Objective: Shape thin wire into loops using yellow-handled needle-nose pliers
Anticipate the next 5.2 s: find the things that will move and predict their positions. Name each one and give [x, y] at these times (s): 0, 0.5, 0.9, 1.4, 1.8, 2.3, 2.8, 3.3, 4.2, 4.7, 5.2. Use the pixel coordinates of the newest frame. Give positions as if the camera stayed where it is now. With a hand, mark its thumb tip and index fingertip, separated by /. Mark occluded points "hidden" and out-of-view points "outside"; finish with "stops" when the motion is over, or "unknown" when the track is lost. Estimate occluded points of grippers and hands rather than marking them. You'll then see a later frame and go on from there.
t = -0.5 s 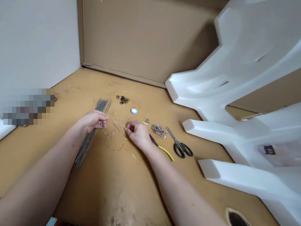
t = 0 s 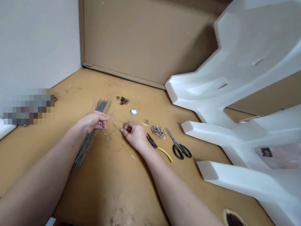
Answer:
thin curved wire piece: [104, 129] [104, 129] [103, 128] [103, 128] [103, 128] [105, 127] [107, 121] [111, 117] [120, 124] [121, 128] [128, 133]
left hand: [109, 119]/[107, 118] [109, 119]/[107, 118] [109, 118]/[106, 118] [108, 118]/[106, 118] [109, 118]/[107, 118] [110, 117]/[108, 117] [108, 109]/[108, 108] [108, 104]/[109, 103] [122, 120]/[118, 120] [120, 124]/[118, 125] [120, 129]/[120, 130]
right hand: [123, 129]/[124, 132] [123, 130]/[123, 132] [121, 130]/[123, 132] [122, 131]/[122, 133] [122, 131]/[122, 133] [124, 133]/[122, 135] [117, 142]/[113, 143] [92, 136]/[96, 128] [127, 127]/[125, 129] [132, 123]/[131, 126] [135, 135]/[137, 136]

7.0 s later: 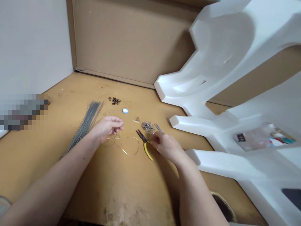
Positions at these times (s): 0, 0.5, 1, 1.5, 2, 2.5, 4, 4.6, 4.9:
yellow-handled needle-nose pliers: [146, 142] [149, 134] [140, 130] [136, 132] [136, 132] [136, 132] [129, 133] [134, 132] [136, 132]
thin curved wire piece: [120, 131] [123, 130] [121, 128] [123, 127] [123, 127] [122, 127] [117, 128] [122, 123] [125, 122]
left hand: [123, 123]/[122, 125] [127, 125]/[125, 126] [127, 123]/[125, 125] [125, 125]/[124, 126] [125, 126]/[124, 127] [124, 127]/[124, 127] [116, 130]/[117, 130] [119, 125]/[122, 123] [126, 125]/[125, 121]
right hand: [153, 142]/[153, 144] [153, 135]/[156, 135] [143, 132]/[140, 133] [136, 136]/[132, 139] [136, 136]/[132, 139] [136, 136]/[132, 138] [132, 137]/[131, 134] [134, 135]/[132, 134] [136, 135]/[132, 135]

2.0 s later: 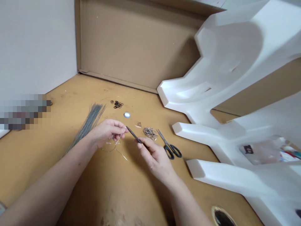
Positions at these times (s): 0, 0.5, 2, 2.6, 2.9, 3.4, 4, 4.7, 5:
yellow-handled needle-nose pliers: [137, 139] [137, 139] [130, 139] [135, 138] [137, 138] [136, 139] [136, 141] [140, 136] [139, 137]
left hand: [127, 131]/[125, 132] [125, 132]/[125, 132] [117, 135]/[118, 134] [120, 129]/[123, 128] [128, 130]/[127, 126] [124, 128]/[124, 133] [127, 127]/[126, 128] [122, 123]/[121, 124] [127, 129]/[125, 130]

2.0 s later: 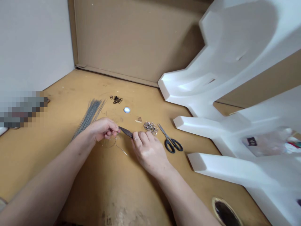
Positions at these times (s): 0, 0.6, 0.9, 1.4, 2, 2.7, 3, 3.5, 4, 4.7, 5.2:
yellow-handled needle-nose pliers: [130, 134] [136, 133] [138, 133] [136, 134] [137, 136] [141, 131] [140, 132] [140, 134] [139, 135] [134, 133] [137, 132]
thin curved wire piece: [118, 128] [123, 123] [127, 122] [125, 123] [126, 125] [121, 127] [126, 123] [127, 123] [126, 124] [121, 124] [125, 122]
left hand: [117, 130]/[118, 130] [120, 124]/[123, 123] [128, 125]/[127, 121] [124, 123]/[124, 128] [127, 122]/[126, 123] [122, 118]/[121, 119] [127, 124]/[125, 125] [128, 127]/[125, 126] [128, 128]/[125, 127] [121, 129]/[120, 127] [123, 123]/[124, 123]
right hand: [133, 138]/[133, 135] [135, 136]/[133, 134] [138, 136]/[133, 135] [137, 138]/[135, 137] [137, 139]/[135, 139] [141, 134]/[135, 135] [140, 135]/[134, 136] [140, 137]/[134, 139] [140, 138]/[136, 141] [136, 136]/[135, 134] [137, 136]/[134, 134]

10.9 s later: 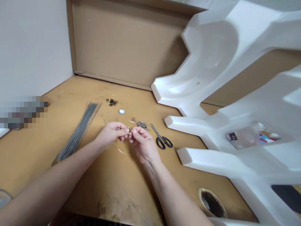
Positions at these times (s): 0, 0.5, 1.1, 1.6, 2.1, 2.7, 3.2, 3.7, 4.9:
thin curved wire piece: [130, 131] [128, 130] [127, 132] [124, 134] [123, 135] [118, 137] [119, 140] [119, 142] [120, 144]
thin wire loop: [104, 138] [104, 138] [104, 138] [104, 138] [103, 137] [103, 137] [108, 142] [109, 144] [109, 145]
left hand: [131, 131]/[126, 133] [118, 123]/[116, 123] [102, 126]/[103, 127] [102, 126]/[102, 129] [103, 128]/[104, 129] [110, 130]/[109, 130] [113, 134]/[112, 135] [113, 134]/[111, 135] [118, 138]/[118, 140]
right hand: [131, 128]/[132, 132] [132, 128]/[134, 131] [131, 128]/[133, 132] [129, 130]/[129, 133] [127, 130]/[129, 135] [122, 136]/[123, 141] [121, 138]/[120, 139] [121, 140]/[120, 141] [122, 142]/[119, 146]

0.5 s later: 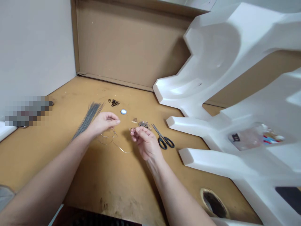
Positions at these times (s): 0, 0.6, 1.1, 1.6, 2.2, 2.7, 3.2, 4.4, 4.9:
thin curved wire piece: [130, 130] [129, 131] [127, 133] [126, 134] [120, 137] [122, 140] [122, 141] [122, 144] [121, 146]
thin wire loop: [106, 137] [106, 137] [106, 137] [106, 137] [105, 137] [111, 143] [112, 145] stops
left hand: [121, 123]/[119, 123] [105, 126]/[105, 127] [104, 126]/[105, 128] [106, 128]/[107, 128] [112, 130]/[111, 130] [115, 133]/[114, 135] [115, 133]/[114, 135] [120, 138]/[120, 140] [117, 140]/[119, 142]
right hand: [134, 127]/[136, 130] [133, 128]/[135, 131] [131, 129]/[132, 133] [129, 130]/[131, 135] [124, 136]/[125, 141] [123, 137]/[123, 138] [123, 139]/[122, 140] [124, 142]/[121, 146] [123, 142]/[123, 147]

